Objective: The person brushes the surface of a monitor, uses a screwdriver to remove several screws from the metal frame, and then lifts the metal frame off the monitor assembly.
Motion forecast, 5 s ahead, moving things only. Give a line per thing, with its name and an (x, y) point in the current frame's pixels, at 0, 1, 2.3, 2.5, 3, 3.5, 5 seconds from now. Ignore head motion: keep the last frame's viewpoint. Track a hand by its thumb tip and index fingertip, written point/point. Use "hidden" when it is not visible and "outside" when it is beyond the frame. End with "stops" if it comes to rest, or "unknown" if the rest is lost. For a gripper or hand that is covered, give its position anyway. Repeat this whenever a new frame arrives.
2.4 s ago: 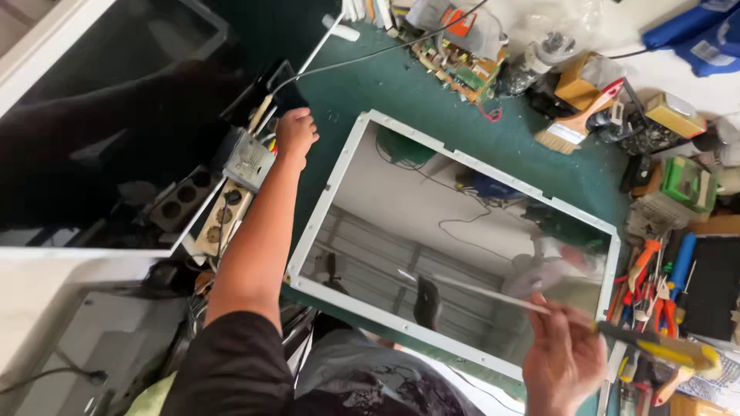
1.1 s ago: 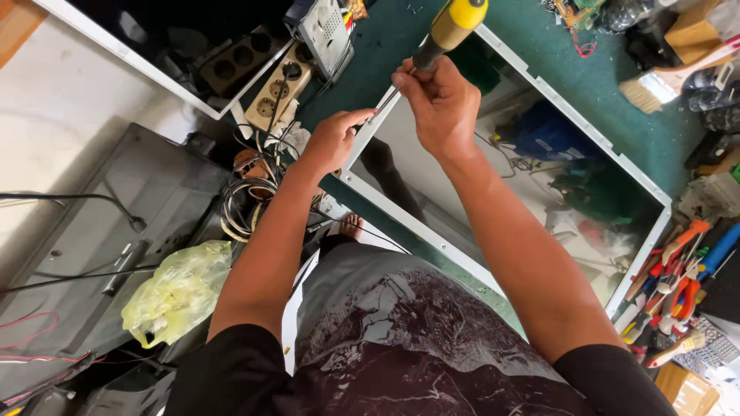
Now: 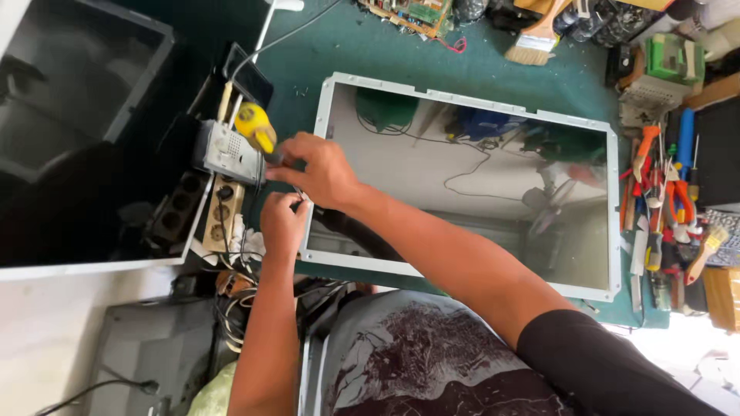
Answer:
long screwdriver with yellow and black handle: (275, 157) (523, 109) (544, 149) (548, 146) (546, 151) (543, 167) (313, 61)
left hand: (310, 209)/(302, 206) (304, 209)/(300, 214) (295, 206)/(294, 211) (297, 202)/(302, 199) (296, 203)/(294, 206) (291, 100)/(299, 118) (319, 139)/(320, 111)
right hand: (269, 182)/(276, 166) (495, 117)/(499, 113) (519, 157)/(523, 156) (526, 149)/(527, 151) (522, 155)/(522, 154) (517, 170)/(519, 165) (304, 74)/(322, 77)

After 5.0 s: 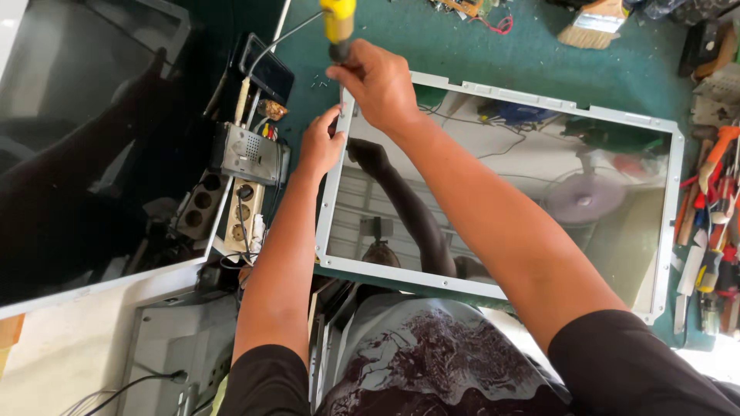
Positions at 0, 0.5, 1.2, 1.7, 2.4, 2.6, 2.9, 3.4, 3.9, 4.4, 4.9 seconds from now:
long screwdriver with yellow and black handle: (340, 55) (320, 44) (319, 34) (333, 36) (501, 49) (528, 59) (455, 15) outside outside outside outside
left hand: (344, 133)/(346, 103) (344, 87)/(332, 88) (345, 102)/(338, 98) (344, 121)/(345, 114) (331, 96)/(332, 98) (327, 92)/(321, 87) (355, 89)/(368, 57) (363, 94)/(383, 61) (367, 90)/(380, 63) (383, 33)/(380, 48) (381, 37)/(379, 34)
right hand: (329, 71)/(349, 74) (322, 63)/(327, 69) (320, 65)/(316, 57) (314, 71)/(324, 52) (463, 66)/(470, 65) (489, 68)/(495, 67) (434, 34)/(437, 25) (396, 14)/(398, 15) (382, 10)/(392, 14) outside/(381, 3) (370, 1)/outside

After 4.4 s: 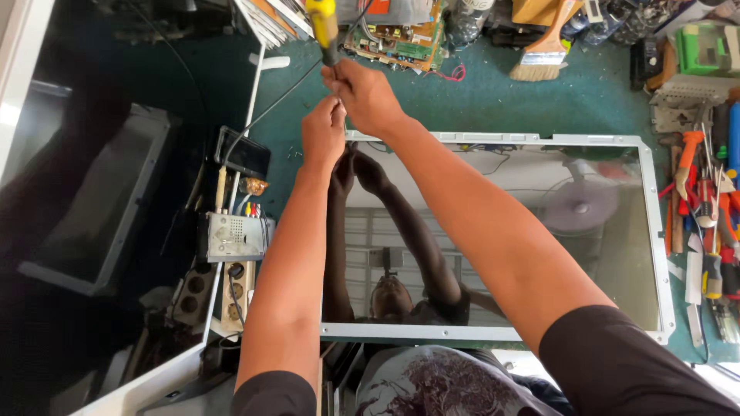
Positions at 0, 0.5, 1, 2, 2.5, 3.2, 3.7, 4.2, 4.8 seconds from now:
long screwdriver with yellow and black handle: (331, 60) (328, 63) (332, 51) (532, 145) (665, 358) outside outside outside outside
left hand: (344, 108)/(344, 119) (344, 109)/(342, 106) (352, 135)/(345, 134) (332, 122)/(332, 127) (307, 139)/(299, 132) (414, 323)/(406, 290) (425, 316)/(409, 284) stops
right hand: (328, 85)/(335, 89) (325, 87)/(326, 74) (318, 78)/(329, 66) (494, 145)/(493, 137) (624, 343)/(633, 337) outside outside outside outside

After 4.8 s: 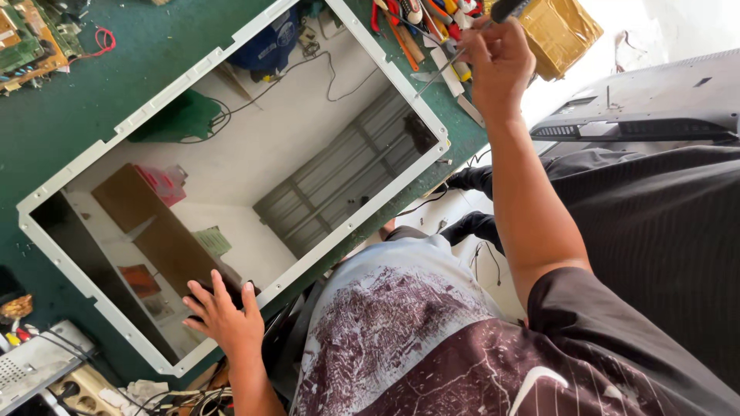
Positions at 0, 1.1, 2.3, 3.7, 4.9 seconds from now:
long screwdriver with yellow and black handle: (490, 23) (463, 28) (467, 20) (476, 5) (485, 130)
left hand: (248, 292)/(216, 279) (249, 293)/(217, 280) (258, 295)/(219, 281) (278, 236)/(282, 219) (6, 278)/(0, 284)
right hand: (471, 36)/(476, 32) (450, 34)/(465, 34) (443, 35)/(454, 30) (445, 35)/(448, 19) (460, 150)/(465, 140)

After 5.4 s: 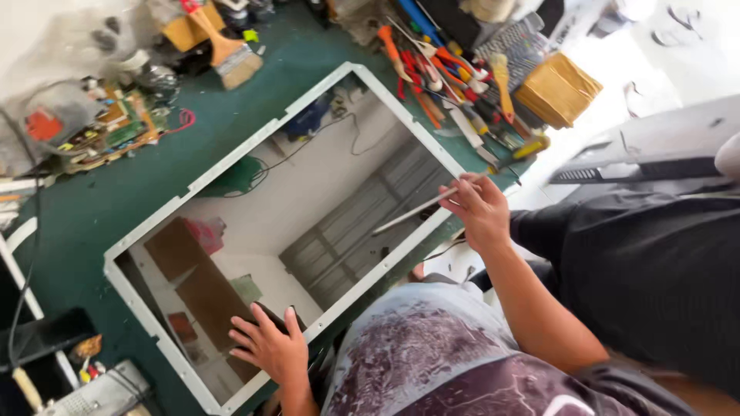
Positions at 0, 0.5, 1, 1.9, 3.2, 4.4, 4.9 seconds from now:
long screwdriver with yellow and black handle: (490, 172) (435, 189) (469, 222) (436, 51) hidden hidden hidden
left hand: (287, 318)/(252, 315) (265, 309)/(233, 293) (305, 283)/(265, 266) (323, 315)/(293, 298) (349, 303)/(314, 303) (352, 288)/(318, 288) (353, 281)/(320, 282)
right hand: (463, 190)/(463, 189) (414, 210)/(414, 207) (445, 240)/(445, 231) (435, 55)/(435, 51) (393, 43)/(366, 24) unknown

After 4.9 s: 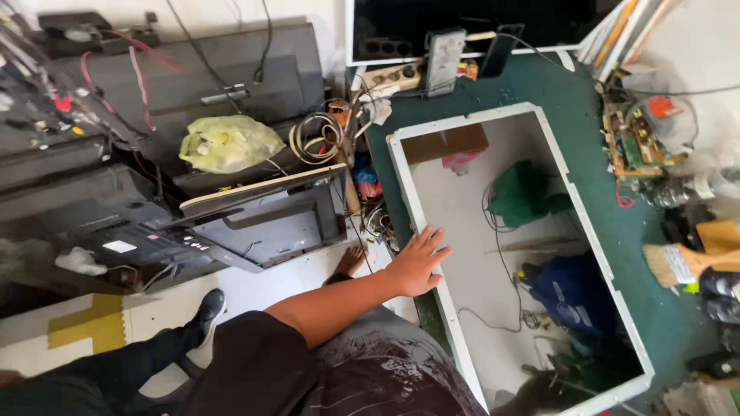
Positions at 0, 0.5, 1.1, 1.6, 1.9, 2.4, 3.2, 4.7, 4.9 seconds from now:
left hand: (441, 284)/(451, 255) (441, 282)/(452, 254) (428, 281)/(438, 250) (432, 289)/(440, 255) (467, 293)/(472, 287) (519, 318)/(525, 321) (484, 113)/(485, 107) (415, 241)/(416, 203) (417, 241)/(416, 203)

